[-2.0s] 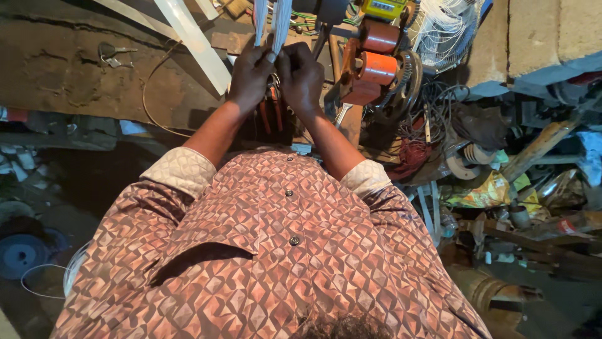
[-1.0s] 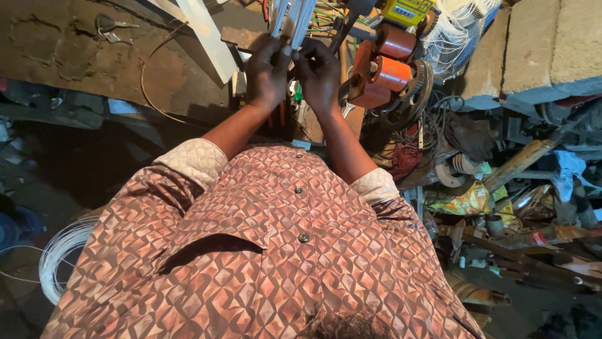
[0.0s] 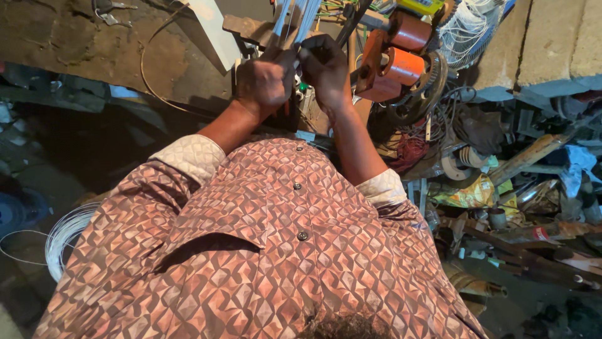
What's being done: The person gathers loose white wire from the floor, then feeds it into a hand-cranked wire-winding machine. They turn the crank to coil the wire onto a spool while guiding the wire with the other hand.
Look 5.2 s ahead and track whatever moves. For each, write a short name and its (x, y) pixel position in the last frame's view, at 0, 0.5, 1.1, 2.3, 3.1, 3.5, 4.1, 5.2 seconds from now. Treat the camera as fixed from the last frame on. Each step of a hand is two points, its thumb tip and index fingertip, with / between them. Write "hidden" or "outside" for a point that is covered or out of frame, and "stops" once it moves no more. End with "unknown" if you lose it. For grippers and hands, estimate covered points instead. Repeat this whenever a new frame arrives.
thin white wire strand: (296, 51) (279, 52) (297, 59) (289, 62) (290, 56) (297, 54) (292, 64) hidden
left hand: (289, 67)/(282, 72) (251, 59)/(253, 54) (297, 57)/(293, 58) (288, 61)/(288, 68) (292, 58)/(298, 61) (295, 53)/(299, 57) (296, 46)/(290, 50) (232, 127)/(229, 122)
right hand: (302, 49)/(302, 48) (300, 51)/(302, 52) (303, 59)/(301, 52) (296, 52)/(295, 53) (297, 51)/(298, 46) (304, 42)/(299, 45) (296, 61)/(300, 59) (453, 27)/(456, 12)

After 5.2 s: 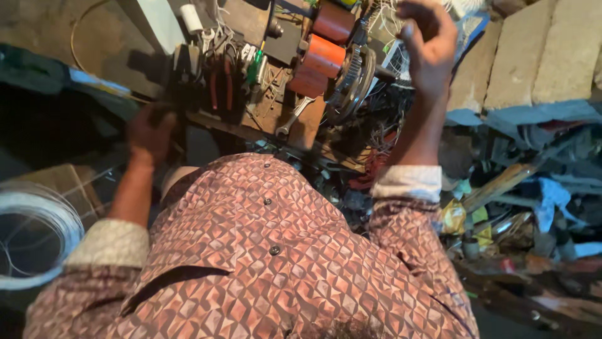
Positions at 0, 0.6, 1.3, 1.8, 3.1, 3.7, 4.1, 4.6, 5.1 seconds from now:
thin white wire strand: hidden (141, 141) (174, 136) (181, 130) (172, 139) (165, 142) (172, 141) (169, 143) (169, 145)
metal hand-crank wheel: (356, 85) (365, 77) (369, 74) (367, 78) (367, 92) (362, 93) (362, 91) (364, 91) (365, 87)
stepped winding spool with white wire: (246, 13) (264, 18) (255, 10) outside outside outside (237, 2) outside outside
left hand: (175, 111)/(173, 104) (139, 165)/(145, 160) (171, 163)/(178, 154) (178, 155)/(186, 146) (171, 161)/(178, 152) (163, 167)/(172, 158) (169, 164)/(178, 155) (168, 166)/(176, 157) (167, 170)/(174, 161)
right hand: (404, 28)/(409, 13) (376, 65)/(385, 63) (375, 57)/(382, 56) (361, 63)/(362, 56) (381, 75)/(392, 72) (354, 89)/(356, 85) (363, 123)/(365, 118) (386, 85)/(389, 77) (370, 66)/(370, 62)

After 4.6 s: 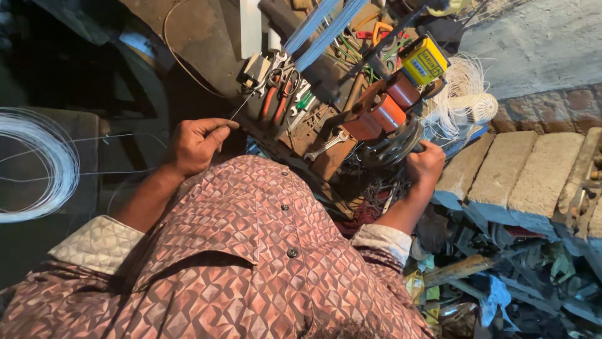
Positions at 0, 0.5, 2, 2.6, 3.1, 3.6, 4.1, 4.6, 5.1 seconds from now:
thin white wire strand: (237, 112) (235, 114) (233, 90) (232, 87) (220, 54) (214, 94) (204, 137) (223, 121) (216, 135)
metal hand-crank wheel: (395, 143) (392, 142) (386, 147) (381, 141) (384, 125) (402, 114) stops
stepped winding spool with white wire: (325, 33) (333, 29) (307, 34) (291, 34) (282, 42) hidden hidden hidden hidden
left hand: (227, 130)/(235, 126) (223, 133)/(230, 129) (232, 76)/(232, 77) (230, 80)/(233, 80) (219, 53)/(227, 46) (201, 108)/(214, 96) (173, 141)/(185, 140) (186, 136)/(169, 94) (166, 172)/(149, 161)
right hand: (412, 147)/(415, 142) (401, 129)/(400, 126) (401, 147)/(409, 143) (397, 126)/(400, 128) (401, 114)/(414, 110) (222, 85)/(223, 76) (234, 130)/(231, 128) (246, 120)/(239, 121) (260, 113)/(255, 116)

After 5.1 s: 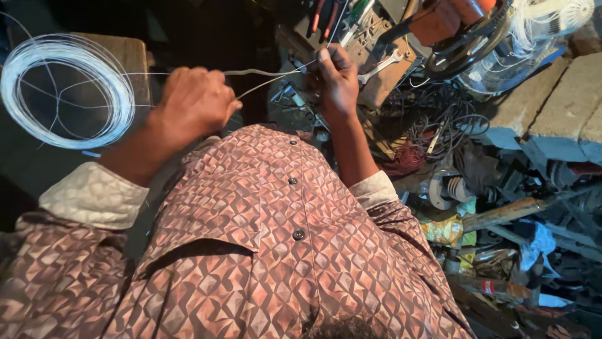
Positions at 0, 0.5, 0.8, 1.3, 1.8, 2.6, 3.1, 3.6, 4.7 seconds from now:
thin white wire strand: (282, 74) (287, 73) (299, 55) (263, 44) (271, 59) (293, 18) (296, 21) outside outside
metal hand-crank wheel: (468, 44) (468, 44) (468, 44) (468, 44) (455, 70) (457, 61) (462, 57) (460, 50) (489, 20)
left hand: (240, 109)/(224, 100) (217, 103)/(233, 107) (229, 90)/(228, 65) (246, 71)/(255, 67) (257, 82)/(263, 76) (278, 42)/(287, 34) (281, 46)/(290, 41) outside outside
right hand: (323, 50)/(318, 55) (322, 57)/(315, 58) (288, 77)/(281, 79) (466, 92)/(477, 75) (478, 52)/(481, 58) (433, 81)/(443, 83) (453, 78)/(461, 81) (474, 57)/(478, 59) outside

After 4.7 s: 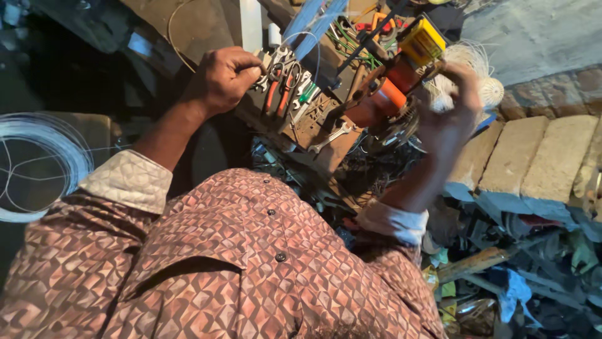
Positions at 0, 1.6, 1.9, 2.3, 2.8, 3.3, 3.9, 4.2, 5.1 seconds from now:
thin white wire strand: (268, 62) (312, 8) (315, 14) (323, 8) (293, 34) (295, 37) (294, 40) (278, 64) (239, 115)
stepped winding spool with white wire: (316, 28) (321, 9) (328, 12) (325, 28) stops
left hand: (255, 70)/(259, 66) outside outside (320, 10)/outside (314, 14)/(312, 11) (298, 14)/(304, 15) (279, 69)/(278, 60) (257, 97)/(261, 81) (215, 161)/(223, 156)
right hand: (419, 95)/(442, 75) (317, 23)/(313, 15) (320, 32)/(320, 24) (340, 8)/(347, 8) (318, 72)/(312, 72) outside (317, 13)/(312, 8) (308, 31)/(305, 28) (288, 55)/(284, 51)

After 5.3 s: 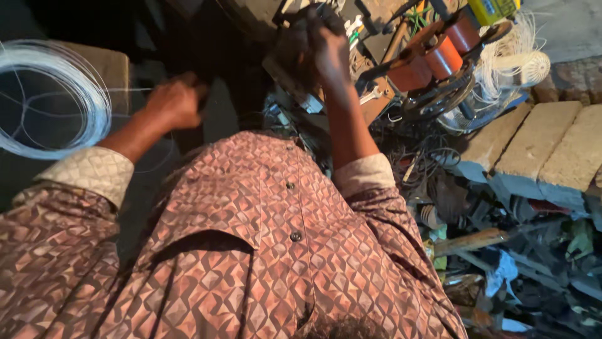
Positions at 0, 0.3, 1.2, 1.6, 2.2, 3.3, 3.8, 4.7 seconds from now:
thin white wire strand: (260, 61) (273, 60) (238, 100) (247, 94) (261, 68) (263, 57) (276, 36) (263, 42)
metal hand-crank wheel: (438, 97) (438, 97) (432, 110) (437, 110) (428, 105) (426, 101) (420, 103) (424, 97)
left hand: (214, 101)/(212, 82) (274, 64)/(280, 54) (205, 138)/(206, 132) (230, 117)/(237, 113) (248, 87)/(255, 82) (251, 74)/(257, 70) (264, 52)/(266, 45) (251, 62)/(259, 56)
right hand: (311, 9)/(304, 8) (286, 41)/(288, 33) (452, 116)/(452, 118) (462, 99)/(464, 105) (443, 80)/(444, 85) (408, 126)/(416, 128) (430, 104)/(438, 105) (435, 74)/(438, 74)

